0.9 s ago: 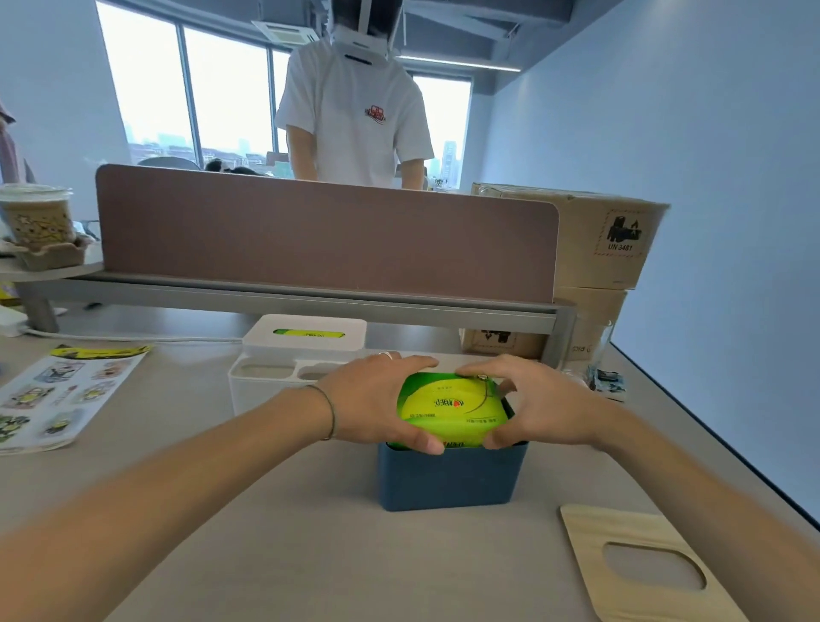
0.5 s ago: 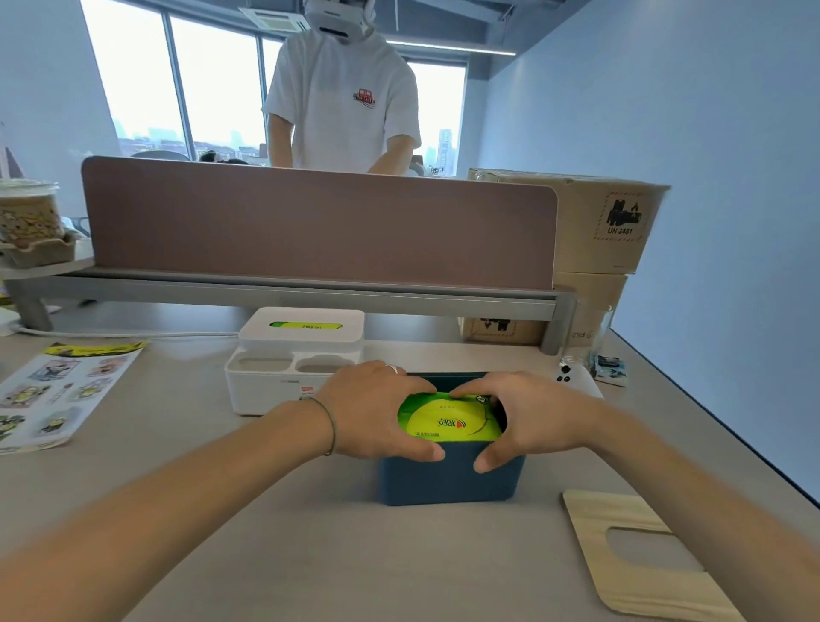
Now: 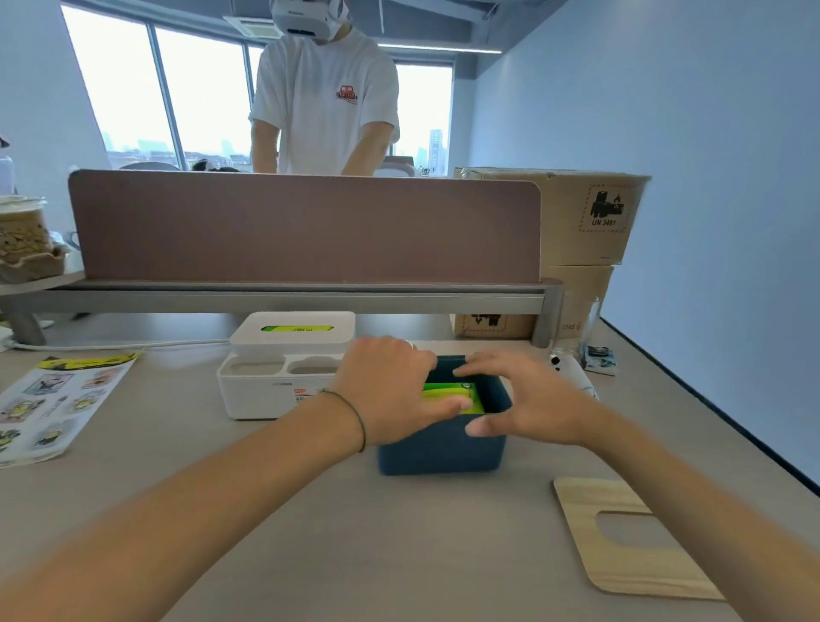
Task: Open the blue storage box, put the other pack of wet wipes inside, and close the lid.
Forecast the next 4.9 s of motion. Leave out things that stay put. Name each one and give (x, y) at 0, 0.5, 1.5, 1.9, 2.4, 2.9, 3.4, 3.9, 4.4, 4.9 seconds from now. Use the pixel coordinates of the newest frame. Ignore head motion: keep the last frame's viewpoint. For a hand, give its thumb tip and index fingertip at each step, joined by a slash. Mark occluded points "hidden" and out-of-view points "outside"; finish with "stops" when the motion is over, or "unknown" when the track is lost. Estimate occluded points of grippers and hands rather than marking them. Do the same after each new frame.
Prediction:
green and yellow wet wipes pack: (448, 401) (432, 380) stops
wooden lid with oval slot: (638, 533) (666, 544) (623, 448) (490, 362) (438, 374) (435, 377) stops
left hand: (471, 395)/(423, 377) (633, 605)/(607, 485) (589, 478)/(556, 403) (453, 399)/(431, 336) (404, 414)/(404, 355) (400, 414)/(408, 349) (399, 419)/(409, 351) (404, 418)/(413, 349) (403, 423)/(415, 355) (408, 423)/(414, 358)
right hand: (464, 426)/(453, 364) (687, 564)/(626, 457) (637, 523)/(596, 397) (527, 417)/(495, 326) (478, 420)/(446, 338) (474, 421)/(443, 342) (473, 423)/(444, 351) (472, 422)/(465, 390) (475, 426)/(471, 392) (469, 405)/(447, 389)

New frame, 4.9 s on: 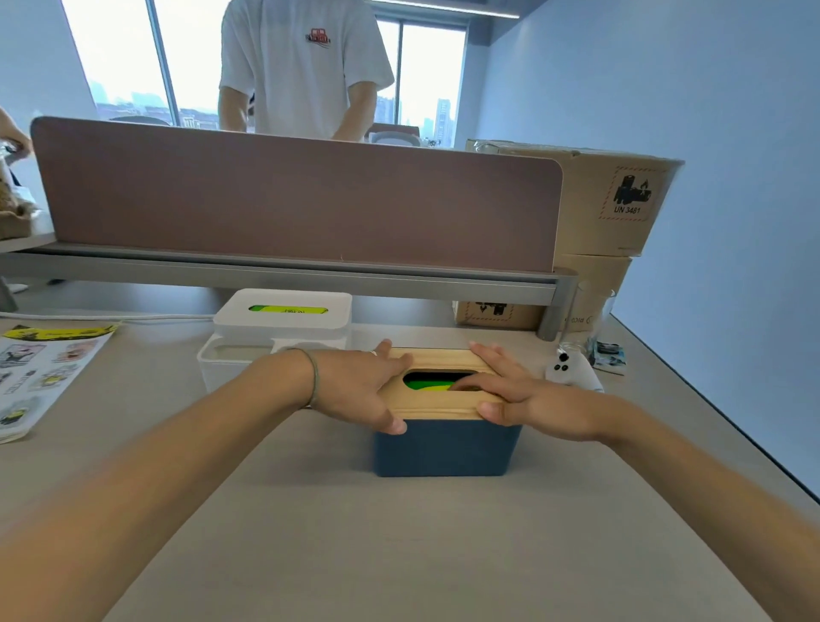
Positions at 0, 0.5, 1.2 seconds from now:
green and yellow wet wipes pack: (436, 386) (448, 392) (438, 312)
wooden lid with oval slot: (442, 382) (447, 379) (437, 320)
blue storage box: (446, 439) (450, 436) (440, 360)
left hand: (406, 424)/(415, 351) (405, 385)/(387, 345) (404, 326)/(396, 299)
right hand: (473, 408)/(449, 386) (473, 399)/(499, 354) (460, 332)/(480, 303)

